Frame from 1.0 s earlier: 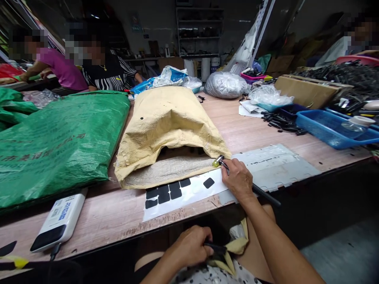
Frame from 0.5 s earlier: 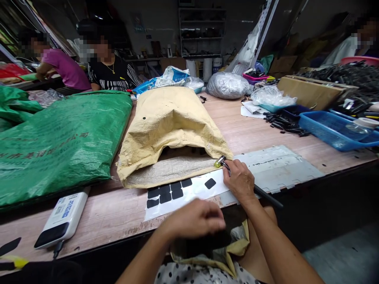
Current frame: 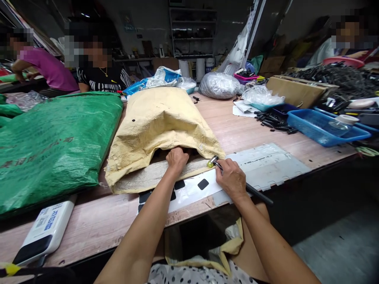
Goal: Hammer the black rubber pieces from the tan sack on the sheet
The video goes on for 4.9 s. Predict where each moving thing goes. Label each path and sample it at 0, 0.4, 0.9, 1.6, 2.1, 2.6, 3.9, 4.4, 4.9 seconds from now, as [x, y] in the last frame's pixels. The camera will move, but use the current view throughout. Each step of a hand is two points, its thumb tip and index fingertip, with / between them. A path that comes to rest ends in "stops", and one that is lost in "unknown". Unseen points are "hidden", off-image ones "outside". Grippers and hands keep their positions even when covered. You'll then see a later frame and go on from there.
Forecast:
small hammer with yellow face and black handle: [216, 163] [216, 163] [215, 163] [199, 173] [210, 164] [215, 162] stops
right hand: [219, 167]/[218, 163] [219, 167]/[218, 163] [218, 169]/[213, 163] [203, 180]/[196, 174] [215, 169]/[210, 163] [218, 167]/[216, 162] stops

